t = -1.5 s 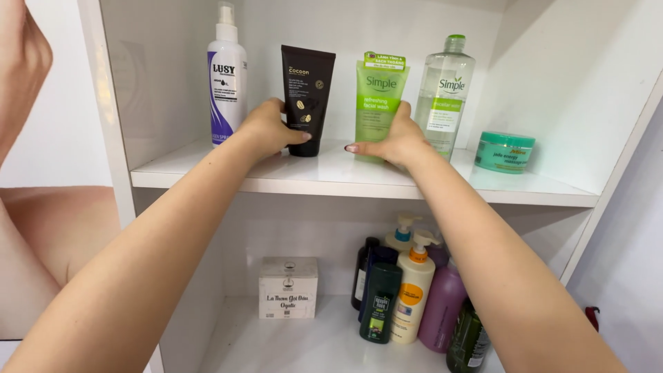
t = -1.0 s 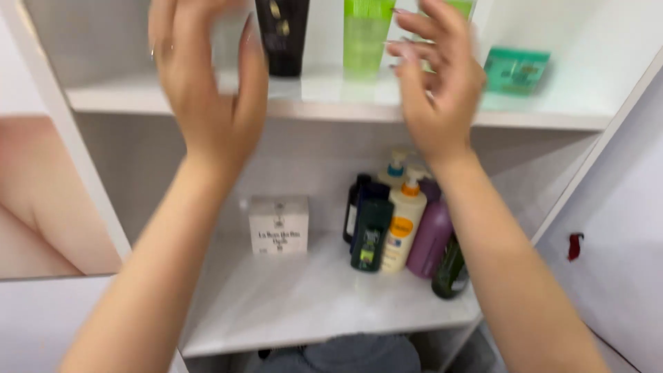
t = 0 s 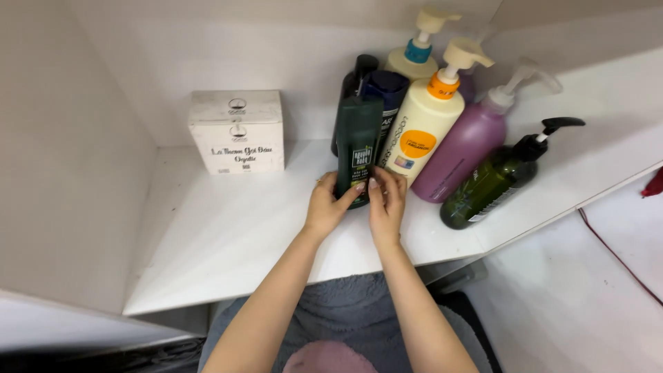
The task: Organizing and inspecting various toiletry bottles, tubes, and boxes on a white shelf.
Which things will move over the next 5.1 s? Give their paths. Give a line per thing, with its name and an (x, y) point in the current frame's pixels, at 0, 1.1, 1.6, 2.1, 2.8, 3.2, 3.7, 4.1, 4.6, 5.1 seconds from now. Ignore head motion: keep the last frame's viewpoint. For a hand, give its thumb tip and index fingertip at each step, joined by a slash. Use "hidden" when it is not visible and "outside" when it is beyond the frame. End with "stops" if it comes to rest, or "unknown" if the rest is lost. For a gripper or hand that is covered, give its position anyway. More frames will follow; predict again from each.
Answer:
dark green shampoo bottle: (358, 151) (319, 153) (341, 177) (339, 183) (294, 196) (298, 204) (299, 210) (302, 216) (309, 249) (313, 264)
left hand: (363, 189)/(350, 181) (345, 186)/(323, 164) (329, 184)/(311, 150) (319, 180)/(320, 159) (326, 197)/(301, 154) (321, 216)/(307, 165) (320, 223)/(310, 170) (322, 234)/(314, 176) (348, 236)/(342, 211) (352, 245)/(344, 220)
right hand: (370, 182)/(374, 170) (350, 198)/(352, 177) (363, 222)/(333, 199) (350, 229)/(334, 200) (302, 151)/(324, 157) (313, 158)/(324, 160) (322, 163)/(325, 164) (339, 168)/(324, 166) (328, 205)/(322, 183) (352, 208)/(337, 189)

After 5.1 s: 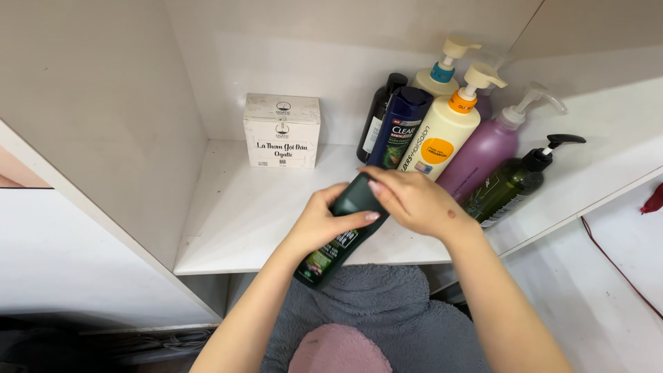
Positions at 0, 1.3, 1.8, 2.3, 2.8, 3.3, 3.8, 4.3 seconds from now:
dark green shampoo bottle: (340, 231) (359, 187) (372, 182) (377, 175) (380, 169) (371, 178) (246, 157) (202, 108)
left hand: (373, 219)/(366, 201) (367, 200)/(362, 159) (399, 194)/(368, 156) (404, 185)/(361, 154) (403, 180)/(361, 150) (397, 195)/(356, 158) (279, 180)/(230, 162) (236, 138)/(189, 116)
right hand: (378, 184)/(364, 171) (395, 161)/(368, 165) (409, 132)/(386, 134) (415, 135)/(392, 138) (403, 131)/(381, 137) (383, 151)/(382, 149) (291, 196)/(294, 177) (236, 165)/(233, 162)

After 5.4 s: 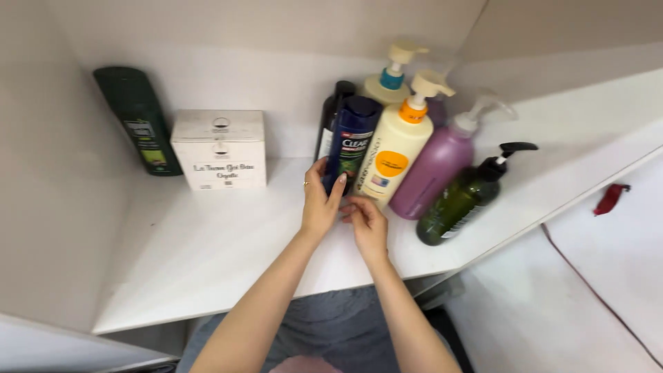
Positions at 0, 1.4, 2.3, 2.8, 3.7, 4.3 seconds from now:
blue Clear shampoo bottle: (351, 147) (305, 224) (319, 234) (325, 233) (359, 214) (309, 197)
left hand: (344, 178)/(325, 162) (338, 220)/(316, 184) (347, 235)/(358, 206) (323, 260)/(308, 223) (337, 249)/(336, 207) (336, 223)/(315, 191)
right hand: (356, 209)/(350, 198) (303, 194)/(322, 165) (417, 202)/(386, 186) (415, 216)/(386, 199) (394, 171)/(343, 170) (323, 180)/(339, 144)

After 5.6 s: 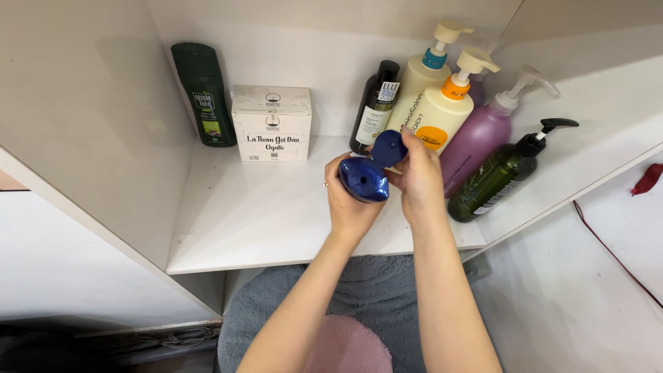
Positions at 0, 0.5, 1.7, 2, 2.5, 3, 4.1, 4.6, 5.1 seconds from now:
blue Clear shampoo bottle: (363, 183) (352, 187) (360, 148) (364, 151) (357, 161) (202, 117) (186, 109) stops
white Ogatic box: (271, 124) (271, 124) (271, 124) (271, 124) (271, 124) (271, 124) (289, 134) (360, 178) (341, 166)
left hand: (384, 185)/(347, 158) (375, 184)/(339, 160) (387, 156)/(336, 115) (386, 160)/(340, 117) (362, 204)/(332, 165) (242, 160)/(196, 141) (279, 182)/(257, 160) (331, 209)/(318, 174) (302, 181)/(296, 158)
right hand: (403, 125)/(391, 142) (391, 137)/(379, 148) (391, 107)/(366, 100) (367, 122)/(383, 96) (340, 176)/(363, 149) (286, 168)/(313, 142) (303, 168)/(329, 147) (387, 199)/(399, 184) (379, 195)/(385, 185)

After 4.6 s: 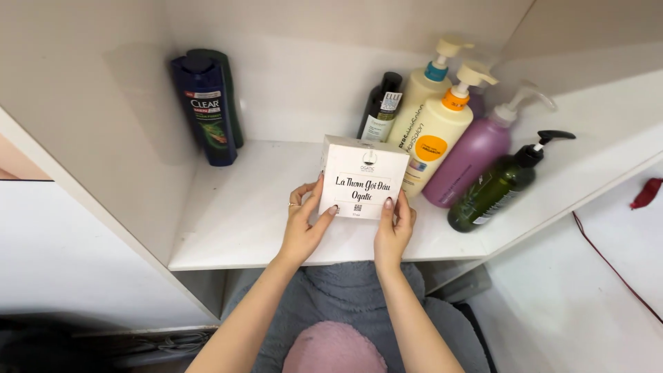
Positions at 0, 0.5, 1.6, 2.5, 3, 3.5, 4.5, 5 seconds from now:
white Ogatic box: (363, 179) (345, 168) (392, 192) (352, 181) (355, 186) (407, 127) outside outside
left hand: (334, 209)/(323, 176) (308, 180)/(303, 160) (413, 260)/(422, 226) (304, 171)/(312, 160) (296, 170)/(314, 165) (349, 159)/(328, 89) unknown
right hand: (387, 202)/(399, 189) (380, 199)/(385, 190) (388, 204)/(396, 190) (386, 196)/(389, 181) (391, 202)/(384, 189) (475, 156)/(449, 131) unknown

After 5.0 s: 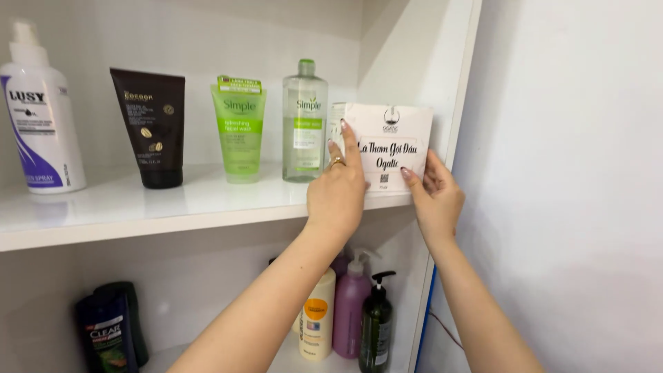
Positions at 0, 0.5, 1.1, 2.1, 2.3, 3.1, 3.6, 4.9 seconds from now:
white Ogatic box: (383, 149) (384, 173) hidden hidden hidden hidden hidden hidden
dark brown bottle with white label: (275, 305) (275, 305) (271, 311) outside outside outside outside outside
left hand: (360, 188)/(339, 127) (293, 343)/(294, 325) (284, 343)/(259, 330) outside outside outside/(239, 360) outside/(255, 365) outside/(254, 349)
right hand: (402, 173)/(430, 152) (319, 328)/(318, 324) outside (247, 371)/(243, 360) (233, 352)/(234, 324) (231, 360)/(245, 361) (238, 372)/(247, 362) (246, 354)/(254, 338)

